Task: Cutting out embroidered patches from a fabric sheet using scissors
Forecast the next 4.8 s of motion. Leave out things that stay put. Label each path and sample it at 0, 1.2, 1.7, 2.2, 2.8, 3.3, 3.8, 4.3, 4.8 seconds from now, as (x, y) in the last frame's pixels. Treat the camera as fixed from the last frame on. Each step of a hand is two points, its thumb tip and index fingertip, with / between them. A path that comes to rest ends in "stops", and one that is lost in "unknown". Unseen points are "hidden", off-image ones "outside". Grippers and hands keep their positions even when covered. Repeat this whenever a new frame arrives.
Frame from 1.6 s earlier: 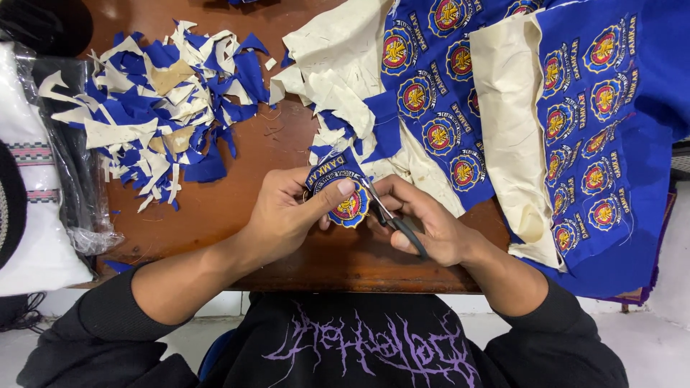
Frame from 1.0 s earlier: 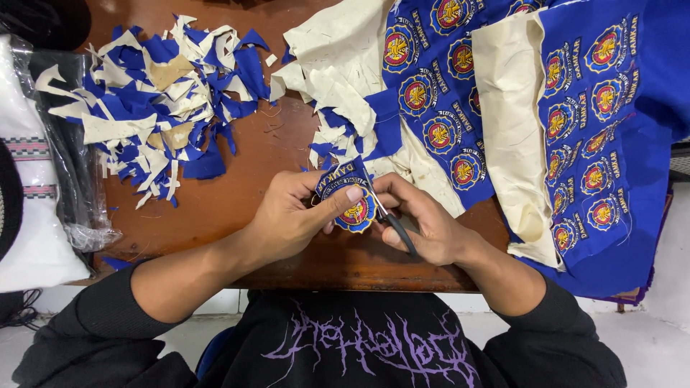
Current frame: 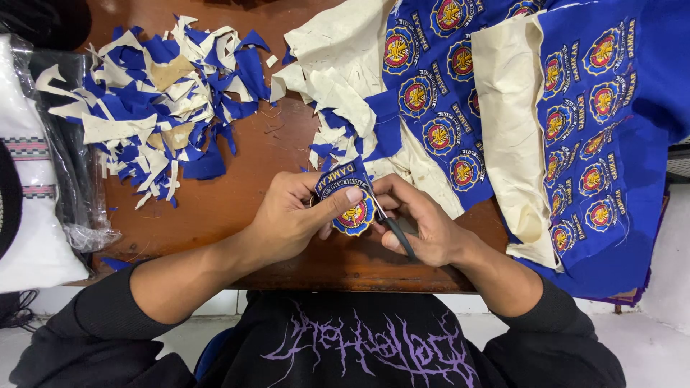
embroidered DAMKAR patch: (347, 200) (345, 200) (336, 201) (341, 204) (336, 196) (334, 188) (339, 183) (342, 181) (339, 176)
left hand: (355, 192)/(348, 211) (349, 193)/(347, 209) (344, 180)/(348, 186) (355, 189)/(353, 200) (354, 181)/(354, 188) (340, 176)/(343, 177) (346, 183)/(346, 177) (348, 175)/(354, 186) (346, 172)/(353, 177)
right hand: (380, 246)/(360, 206) (378, 241)/(356, 214) (394, 244)/(366, 215) (399, 247)/(374, 223) (396, 240)/(371, 217) (395, 240)/(371, 215) (389, 239)/(366, 209) (388, 232)/(367, 201) (381, 231)/(363, 197)

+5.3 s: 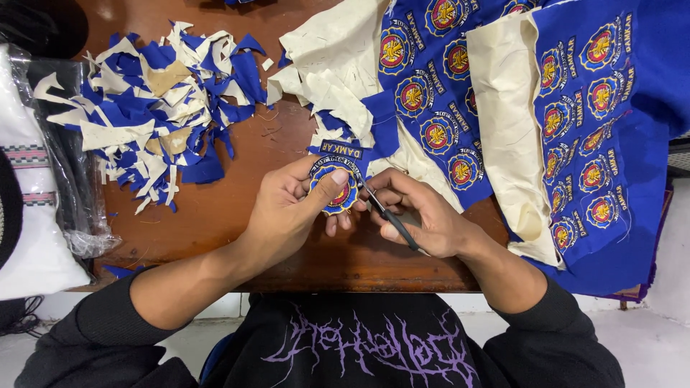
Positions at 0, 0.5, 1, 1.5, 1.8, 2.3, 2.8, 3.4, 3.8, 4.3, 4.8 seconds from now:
embroidered DAMKAR patch: (336, 178) (335, 179) (335, 179) (332, 178) (334, 181) (334, 181) (333, 185) (325, 169) (337, 182) (376, 150) (354, 116)
black-handled scissors: (386, 212) (385, 213) (384, 213) (383, 213) (383, 214) (382, 214) (381, 215) (388, 200) (403, 177) (467, 137) (435, 84)
left hand: (343, 173)/(351, 182) (343, 173)/(349, 184) (341, 174)/(348, 185) (342, 172)/(346, 185) (343, 174)/(347, 187) (343, 175)/(347, 188) (342, 177)/(347, 184) (341, 167)/(337, 150) (349, 181)/(346, 171) (385, 145)/(389, 136) (363, 104)/(360, 113)
right hand: (379, 232)/(361, 201) (381, 229)/(364, 203) (381, 231)/(369, 206) (380, 230)/(366, 207) (382, 229)/(363, 203) (380, 228)/(361, 203) (379, 228)/(358, 203) (383, 219)/(368, 185) (380, 196)/(389, 163) (441, 150)/(437, 119) (417, 86)/(443, 79)

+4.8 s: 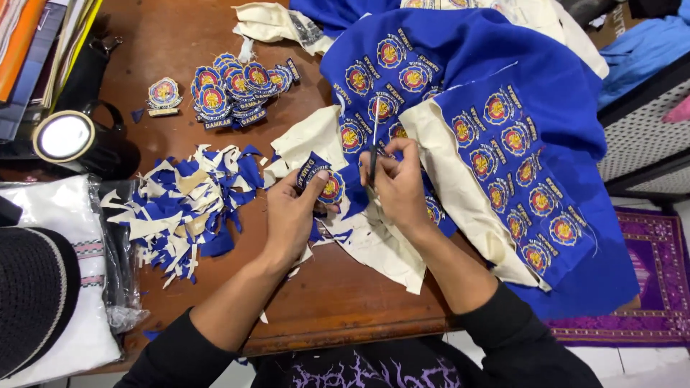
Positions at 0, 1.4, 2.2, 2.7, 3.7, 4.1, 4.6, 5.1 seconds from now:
embroidered DAMKAR patch: (322, 181) (334, 191) (331, 187) (337, 193) (332, 183) (332, 195) (314, 176) (308, 173)
black-handled scissors: (374, 153) (365, 151) (362, 147) (364, 150) (359, 135) (349, 159) (363, 177) (370, 182)
left hand: (325, 172)/(327, 179) (335, 179)/(339, 186) (333, 175)/(338, 183) (339, 182)/(343, 186) (336, 174)/(339, 182) (336, 185)/(338, 191) (318, 169)/(320, 164) (310, 169)/(309, 164)
right hand: (361, 156)/(380, 149) (349, 180)/(347, 177) (350, 182)/(345, 181) (353, 181)/(350, 184) (351, 175)/(352, 171) (349, 183)/(352, 177) (371, 165)/(372, 170) (357, 194)/(376, 165)

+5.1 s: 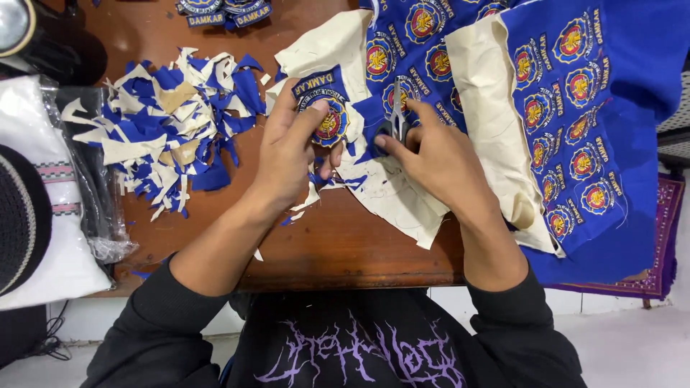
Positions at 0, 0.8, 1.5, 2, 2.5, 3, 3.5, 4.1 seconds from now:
embroidered DAMKAR patch: (322, 110) (316, 120) (315, 129) (323, 132) (322, 133) (322, 133) (322, 133) (320, 127)
black-handled scissors: (396, 124) (376, 192) (376, 171) (376, 166) (376, 166) (377, 167) (376, 164) (377, 171)
left hand: (326, 105)/(325, 96) (331, 115)/(319, 99) (327, 116)/(322, 115) (335, 119)/(327, 121) (336, 122)/(330, 119) (335, 122)/(331, 120) (335, 120)/(331, 122) (327, 110)/(326, 110)
right hand: (378, 139)/(404, 103) (367, 219)/(364, 179) (388, 186)/(368, 163) (370, 188)/(367, 160) (373, 188)/(366, 162) (375, 188)/(370, 166) (370, 190)/(368, 165) (364, 201)/(366, 169)

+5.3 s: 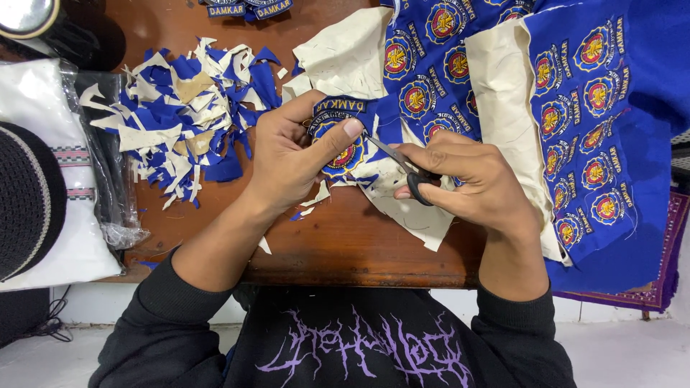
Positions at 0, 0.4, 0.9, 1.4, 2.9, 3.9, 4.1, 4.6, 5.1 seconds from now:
left hand: (354, 122)/(349, 123) (352, 119)/(347, 120) (353, 118)/(350, 120) (355, 120)/(352, 121) (355, 117)/(352, 108) stops
right hand: (403, 184)/(396, 151) (406, 181)/(403, 147) (404, 179)/(398, 147) (406, 178)/(400, 148) (393, 188)/(390, 153) (391, 186)/(387, 153) (391, 188)/(386, 153) (391, 188)/(385, 151) (394, 196)/(387, 151)

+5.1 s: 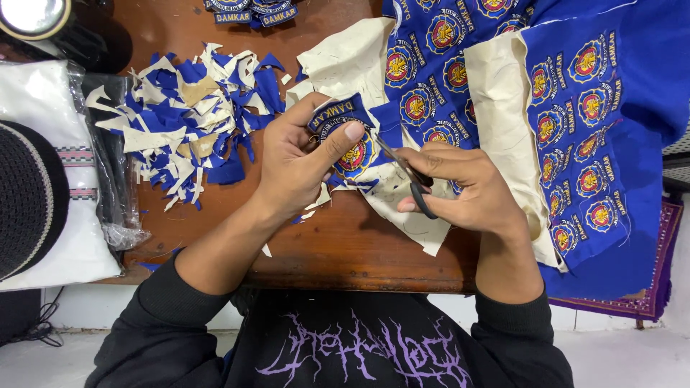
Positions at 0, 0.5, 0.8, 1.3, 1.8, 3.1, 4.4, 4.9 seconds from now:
embroidered DAMKAR patch: (344, 137) (348, 142) (348, 142) (347, 141) (359, 152) (367, 161) (343, 135) (344, 143)
left hand: (361, 121)/(357, 115) (362, 128)/(357, 120) (362, 126)/(356, 118) (357, 126)/(352, 120) (367, 138)/(363, 133) (379, 151)/(374, 145) (354, 124)/(358, 110) (358, 129)/(363, 125)
right hand: (396, 200)/(390, 156) (394, 193)/(390, 154) (394, 193)/(390, 157) (391, 196)/(385, 156) (389, 195)/(388, 150) (390, 199)/(394, 148) (404, 207)/(397, 167) (396, 223)/(389, 175)

